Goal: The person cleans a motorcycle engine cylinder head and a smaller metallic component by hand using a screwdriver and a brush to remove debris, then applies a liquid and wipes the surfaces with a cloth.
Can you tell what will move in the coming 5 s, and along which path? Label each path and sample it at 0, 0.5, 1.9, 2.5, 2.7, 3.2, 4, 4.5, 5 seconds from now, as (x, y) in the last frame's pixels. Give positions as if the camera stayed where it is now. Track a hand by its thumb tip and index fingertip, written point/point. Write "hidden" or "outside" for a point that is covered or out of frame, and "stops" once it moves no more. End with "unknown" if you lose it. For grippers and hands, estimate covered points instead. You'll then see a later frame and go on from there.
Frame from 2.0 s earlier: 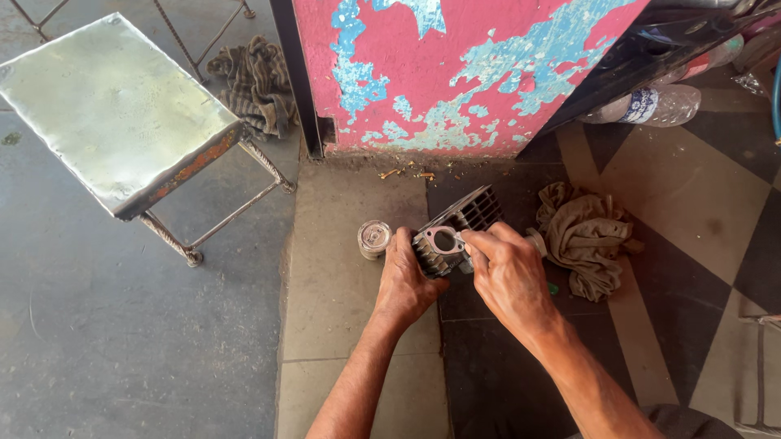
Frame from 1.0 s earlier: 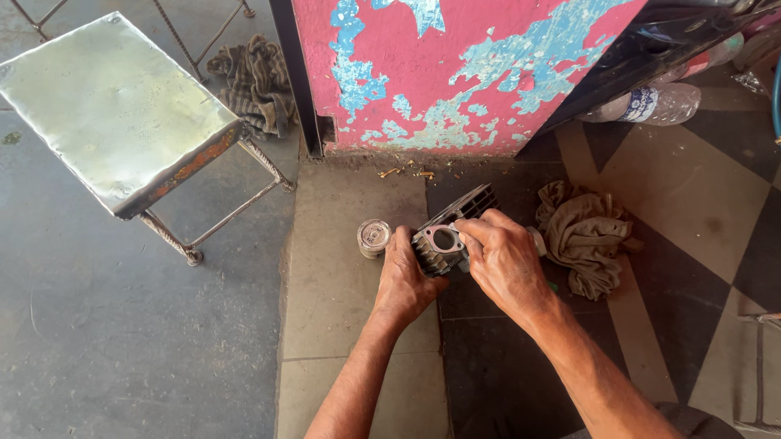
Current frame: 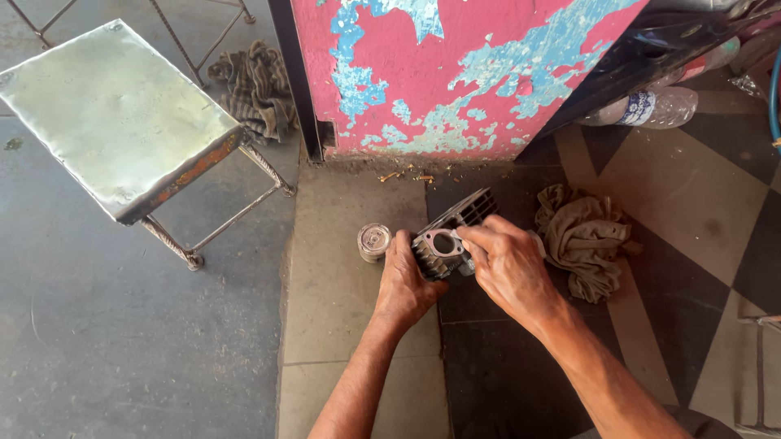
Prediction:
flat silvery-white scraper blade: (459, 238) (456, 233) (459, 235) (459, 241) (456, 232) (453, 256) (438, 253) (435, 239) (437, 241)
right hand: (469, 243)/(460, 227) (470, 241)/(462, 227) (466, 240)/(456, 225) (465, 245)/(456, 229) (463, 236)/(457, 222) (459, 265)/(455, 247) (443, 256)/(436, 241) (442, 248)/(437, 234) (442, 245)/(439, 232)

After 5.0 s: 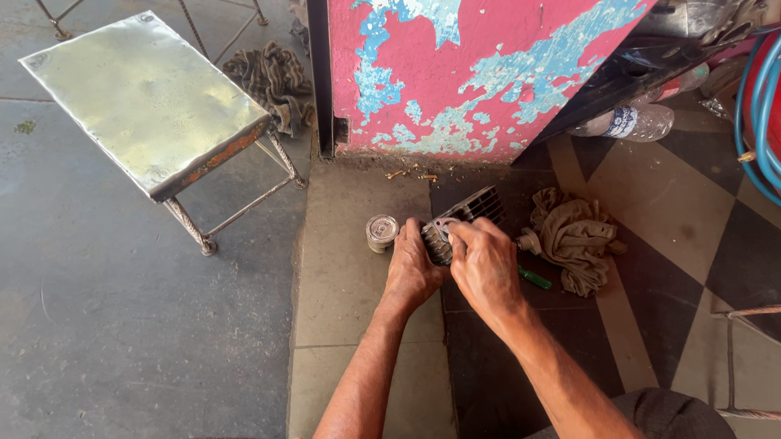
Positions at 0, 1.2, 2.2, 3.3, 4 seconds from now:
flat silvery-white scraper blade: (449, 232) (505, 228) (482, 210) (470, 210) (468, 207)
right hand: (454, 235)/(451, 224) (512, 228)/(506, 220) (471, 208)/(480, 212) (465, 209)/(475, 208) (463, 206)/(472, 207)

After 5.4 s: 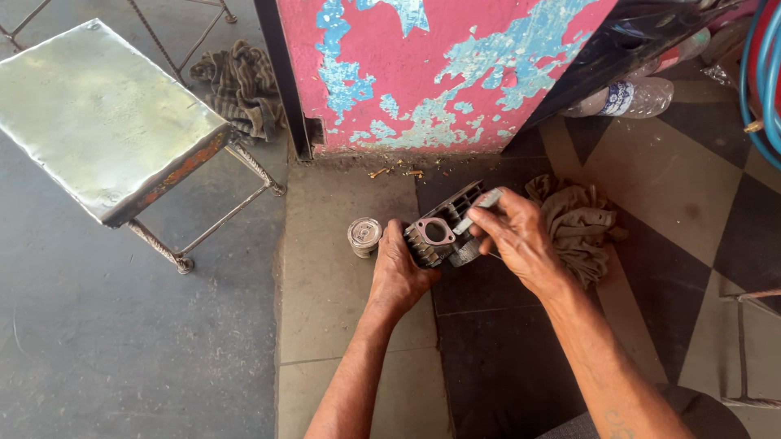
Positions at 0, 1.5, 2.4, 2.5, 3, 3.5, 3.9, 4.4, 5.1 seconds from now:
flat silvery-white scraper blade: (477, 212) (489, 226) (467, 217) (474, 224) (466, 215) (473, 219) (468, 213) (472, 218) (463, 218)
right hand: (471, 211)/(474, 213) (480, 223)/(494, 215) (460, 210)/(468, 209) (460, 213)/(466, 210) (463, 208)/(471, 208) (463, 210)/(469, 211) (463, 208)/(469, 209) (464, 211)/(470, 210) (459, 209)/(463, 210)

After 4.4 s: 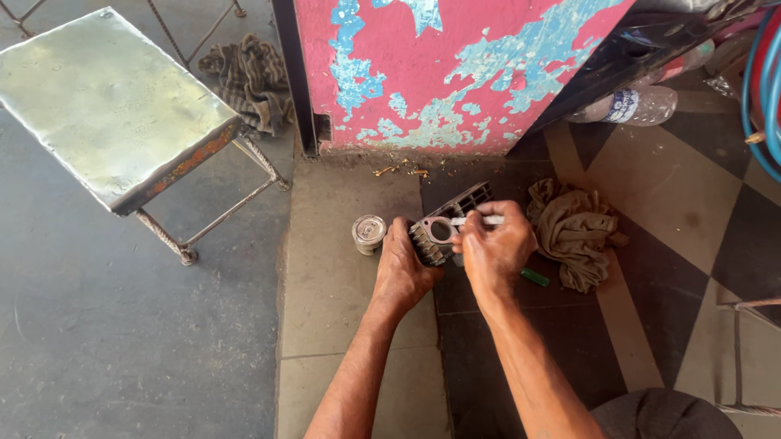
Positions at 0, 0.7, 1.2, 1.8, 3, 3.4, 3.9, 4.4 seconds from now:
flat silvery-white scraper blade: (477, 221) (468, 220) (476, 221) (475, 220) (466, 236) (457, 220) (445, 220) (453, 220)
right hand: (470, 213)/(476, 213) (465, 211)/(468, 212) (472, 212)/(473, 215) (471, 213)/(473, 215) (476, 239)/(465, 226) (465, 226)/(460, 215) (450, 220)/(445, 214) (448, 219)/(443, 212)

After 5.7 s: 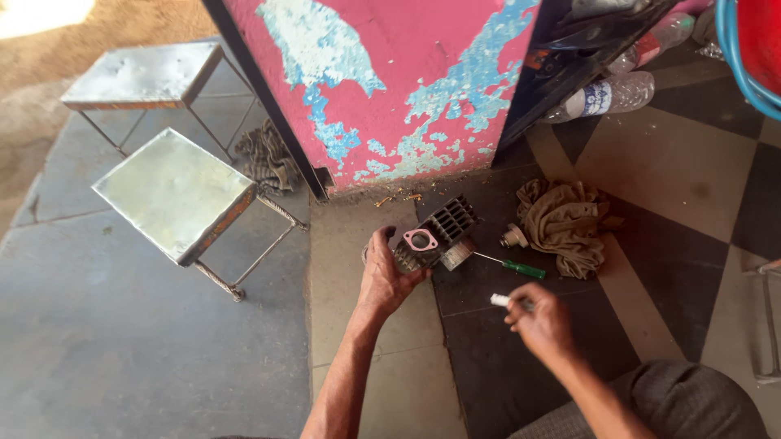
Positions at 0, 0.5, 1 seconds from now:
flat silvery-white scraper blade: (504, 301) (495, 279) (487, 280)
left hand: (426, 272)/(390, 226) (433, 282)/(403, 245) (405, 288)/(392, 272)
right hand: (509, 303)/(506, 302) (501, 277)/(496, 279) (494, 277)/(489, 279)

